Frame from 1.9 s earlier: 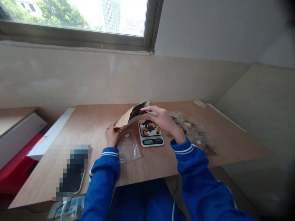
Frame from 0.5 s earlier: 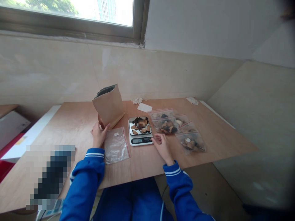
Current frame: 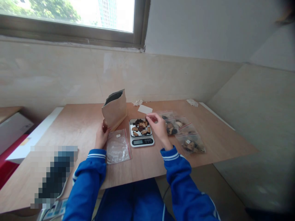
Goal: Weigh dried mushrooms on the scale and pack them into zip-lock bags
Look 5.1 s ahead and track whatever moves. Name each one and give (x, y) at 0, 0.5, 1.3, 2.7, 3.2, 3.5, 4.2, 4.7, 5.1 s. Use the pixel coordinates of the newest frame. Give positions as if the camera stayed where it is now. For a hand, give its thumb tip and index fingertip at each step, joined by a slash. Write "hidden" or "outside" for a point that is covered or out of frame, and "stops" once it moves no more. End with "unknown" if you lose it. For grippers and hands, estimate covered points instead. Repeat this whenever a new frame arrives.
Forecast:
clear zip-lock bag: (118, 147) (118, 147) (118, 147) (125, 133) (120, 129) (121, 129) stops
left hand: (111, 128)/(107, 121) (111, 128)/(108, 121) (106, 132)/(103, 127) (112, 141)/(112, 149) (119, 134)/(119, 140) stops
right hand: (147, 118)/(147, 118) (119, 99)/(119, 101) (157, 142)/(153, 141) (138, 131)/(138, 140) (145, 129)/(147, 127) (150, 128)/(149, 129) (132, 119)/(126, 118) (131, 130)/(131, 125) (131, 124)/(132, 125)

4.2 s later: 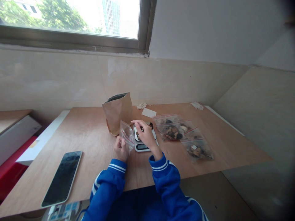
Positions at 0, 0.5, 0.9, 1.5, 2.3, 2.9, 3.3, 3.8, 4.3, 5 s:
clear zip-lock bag: (127, 135) (126, 135) (127, 135) (127, 135) (129, 133) (129, 134) (129, 136) (127, 136) (130, 136) (137, 143)
dried mushroom pieces: (146, 128) (143, 129) (141, 129) (133, 125) (143, 127) (144, 129) (129, 129) (129, 133) (128, 139) hidden
right hand: (136, 124)/(131, 122) (135, 134)/(135, 129) (135, 127)/(136, 129) (132, 113)/(131, 120) (141, 127)/(143, 121) (144, 123)/(145, 126) (127, 123)/(130, 128) (122, 125)/(123, 132) (126, 146)/(138, 129) (146, 137)/(139, 141)

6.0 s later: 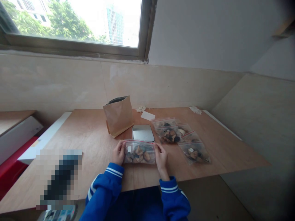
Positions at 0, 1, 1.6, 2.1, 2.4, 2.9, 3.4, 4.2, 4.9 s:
left hand: (126, 143)/(128, 143) (128, 143)/(127, 143) (127, 143)/(127, 143) (129, 145)/(128, 144) (130, 145)/(128, 145) (132, 146)/(131, 146) (133, 147)/(132, 146) (136, 148)/(135, 147) (137, 149)/(137, 149)
right hand: (155, 144)/(152, 145) (156, 143)/(154, 143) (156, 144)/(155, 143) (153, 146)/(153, 145) (154, 146)/(154, 145) (152, 147)/(151, 146) (151, 147)/(151, 146) (147, 148)/(148, 149) (141, 144)/(138, 150)

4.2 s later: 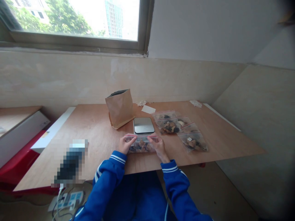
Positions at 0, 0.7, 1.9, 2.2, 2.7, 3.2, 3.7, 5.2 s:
clear zip-lock bag: (142, 144) (139, 142) (145, 142) (172, 129) (168, 133) (168, 134) (168, 134) (168, 139)
left hand: (137, 137)/(136, 137) (138, 138)/(138, 138) (131, 131)/(140, 138) (118, 127)/(117, 123) (117, 124)/(111, 120) (115, 128)/(112, 124) (112, 131)/(107, 127) (109, 140)/(108, 136)
right hand: (148, 138)/(148, 138) (142, 134)/(139, 139) (160, 133)/(158, 136) (184, 123)/(182, 127) (173, 127)/(173, 122) (174, 129)/(171, 125) (174, 129)/(171, 125) (168, 130)/(168, 132)

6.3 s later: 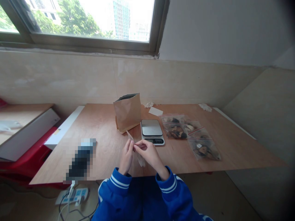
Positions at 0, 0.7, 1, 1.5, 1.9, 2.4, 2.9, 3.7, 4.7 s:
clear zip-lock bag: (137, 151) (138, 152) (139, 153) (140, 153) (140, 153) (140, 153) (140, 152) (135, 136) (133, 135)
left hand: (134, 141)/(135, 144) (134, 140)/(135, 146) (135, 141)/(135, 148) (137, 142)/(138, 149) (137, 143)/(139, 148) (137, 143)/(137, 150) (137, 140)/(138, 146) (128, 130)/(137, 128) (124, 129)/(131, 126)
right hand: (134, 146)/(134, 146) (135, 142)/(135, 146) (136, 142)/(135, 145) (136, 140)/(135, 142) (135, 139)/(135, 142) (136, 140)/(135, 143) (137, 142)/(137, 145) (141, 125)/(143, 127) unknown

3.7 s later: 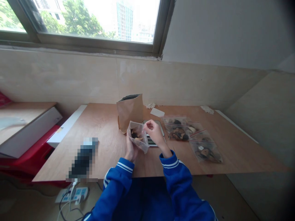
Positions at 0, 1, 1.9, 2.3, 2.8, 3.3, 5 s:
handful of dried mushrooms: (135, 134) hidden (134, 134) (135, 128) (142, 95) (132, 96) hidden
left hand: (130, 131)/(139, 129) (126, 129)/(133, 127) stops

